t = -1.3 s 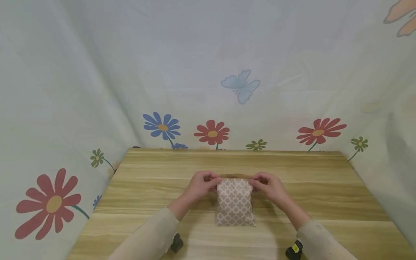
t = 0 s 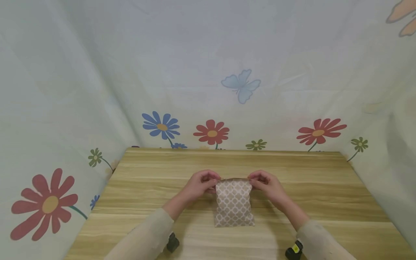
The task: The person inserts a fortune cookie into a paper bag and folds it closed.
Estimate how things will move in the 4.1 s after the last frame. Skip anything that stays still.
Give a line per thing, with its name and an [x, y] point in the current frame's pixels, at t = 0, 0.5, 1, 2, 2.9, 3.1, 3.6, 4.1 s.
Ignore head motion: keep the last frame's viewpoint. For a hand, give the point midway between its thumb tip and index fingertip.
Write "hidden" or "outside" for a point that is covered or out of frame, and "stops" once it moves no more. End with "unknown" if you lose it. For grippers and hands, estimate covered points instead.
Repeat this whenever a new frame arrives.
left hand: [215, 179] [217, 180] [218, 180] [219, 181] [224, 183] [223, 184] stops
right hand: [244, 178] [244, 180] [246, 181] [238, 183] [232, 185] [232, 186] [229, 185] [237, 184]

